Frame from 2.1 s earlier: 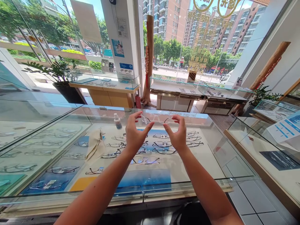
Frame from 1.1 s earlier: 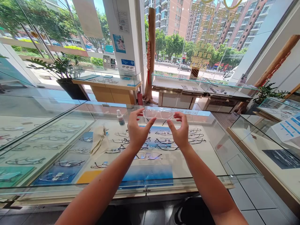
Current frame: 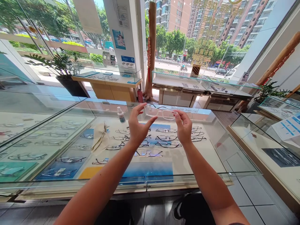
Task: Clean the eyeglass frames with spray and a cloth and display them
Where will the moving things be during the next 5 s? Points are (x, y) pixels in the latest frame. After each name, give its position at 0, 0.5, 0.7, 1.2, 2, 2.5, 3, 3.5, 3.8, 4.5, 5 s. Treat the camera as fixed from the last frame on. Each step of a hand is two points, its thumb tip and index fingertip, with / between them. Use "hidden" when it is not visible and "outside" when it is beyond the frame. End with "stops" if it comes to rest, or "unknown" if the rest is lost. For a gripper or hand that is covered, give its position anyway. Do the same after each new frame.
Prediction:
clear-framed eyeglasses: (160, 113) (161, 114) (163, 116) (162, 119) (200, 137) (207, 155) (200, 154) (201, 148) stops
black-framed eyeglasses: (198, 138) (198, 138) (198, 138) (198, 138) (198, 138) (198, 138) (198, 138) (198, 138) (193, 138) (182, 128) (161, 123)
left hand: (157, 117)/(147, 105) (158, 117)/(150, 105) (160, 119)/(151, 105) (163, 124)/(159, 108) (160, 120)/(158, 114) (160, 119)/(159, 116) (160, 119)/(159, 118) (160, 120)/(159, 120) (159, 121)/(159, 121) (161, 122)/(159, 125) (162, 123)/(160, 125)
right hand: (176, 114)/(173, 112) (177, 115)/(172, 113) (173, 116)/(171, 112) (167, 120)/(167, 121) (202, 131)/(202, 132) (209, 144)/(210, 145) (204, 143)/(203, 143) (199, 136)/(200, 137) (195, 138)/(197, 137) (184, 127)/(184, 127) (164, 121)/(162, 121)

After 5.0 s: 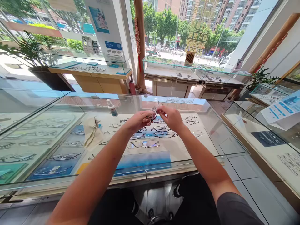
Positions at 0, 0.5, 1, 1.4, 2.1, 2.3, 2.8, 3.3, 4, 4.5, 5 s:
black-framed eyeglasses: (155, 114) (156, 112) (161, 112) (161, 112) (164, 108) (167, 106) (170, 105) (170, 105) (165, 106) (156, 114) (163, 109)
small spray bottle: (112, 108) (112, 108) (112, 108) (112, 108) (112, 108) (112, 108) (112, 108) (114, 102) (129, 110) (143, 114) (147, 117)
left hand: (156, 114)/(154, 117) (156, 116)/(154, 116) (152, 112)/(150, 112) (144, 105)/(140, 104) (153, 111)/(150, 112) (152, 110)/(149, 111) (112, 103)/(98, 100) (116, 96)/(119, 101) (124, 96)/(133, 119) (148, 106)/(145, 122) (153, 110)/(147, 125)
right hand: (158, 112)/(156, 112) (159, 112)/(159, 113) (163, 113)/(165, 115) (163, 113)/(166, 115) (166, 108)/(168, 110) (172, 105)/(172, 107) (174, 107)/(175, 106) (173, 106)/(173, 106) (169, 107)/(168, 109) (158, 116)/(157, 118) (164, 110)/(161, 112)

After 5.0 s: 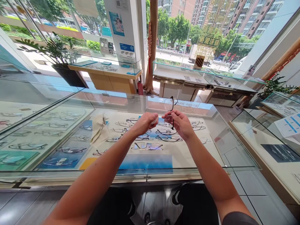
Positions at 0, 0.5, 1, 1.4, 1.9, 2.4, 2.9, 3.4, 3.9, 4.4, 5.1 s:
small spray bottle: (154, 119) (155, 117) (115, 101) (116, 103) (117, 104) stops
beige cleaning cloth: (99, 129) (99, 129) (99, 129) (99, 129) (99, 129) (86, 122) (115, 116) (148, 121) (149, 118) (158, 112) (161, 111)
left hand: (160, 113)/(153, 127) (157, 112)/(153, 125) (123, 104)/(120, 102) (123, 108)/(120, 107) (124, 109)/(120, 105) (113, 116)/(104, 110) (125, 97)/(124, 93) (152, 104)/(151, 108) (144, 97)/(146, 103) (151, 101)/(155, 101) (153, 104)/(156, 107)
right hand: (171, 113)/(168, 115) (174, 111)/(170, 113) (176, 110)/(173, 112) (174, 111)/(172, 113) (174, 112)/(171, 113) (174, 112)/(172, 113) (176, 110)/(173, 112) (177, 109)/(174, 111) (176, 111)/(172, 112) (170, 115)/(167, 117) (169, 116)/(166, 118)

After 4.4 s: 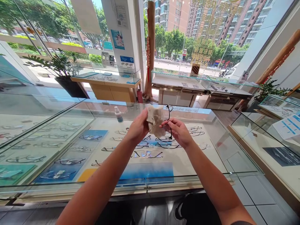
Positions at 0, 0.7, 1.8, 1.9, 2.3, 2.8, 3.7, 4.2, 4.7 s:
black-framed eyeglasses: (169, 121) (168, 121) (164, 123) (164, 123) (166, 120) (168, 118) (164, 120) (162, 121) (162, 122)
left hand: (150, 109)/(154, 109) (152, 112)/(155, 115) (164, 120)/(162, 117) (165, 119)/(163, 119) (166, 115)/(163, 114) (170, 116)/(165, 114) (160, 111)/(158, 118) stops
right hand: (168, 122)/(166, 124) (167, 123)/(165, 125) (161, 130)/(159, 131) (162, 129)/(160, 131) (165, 121)/(163, 124) (168, 120)/(166, 122) (164, 121)/(165, 126) (162, 122)/(161, 127) (161, 122)/(160, 127)

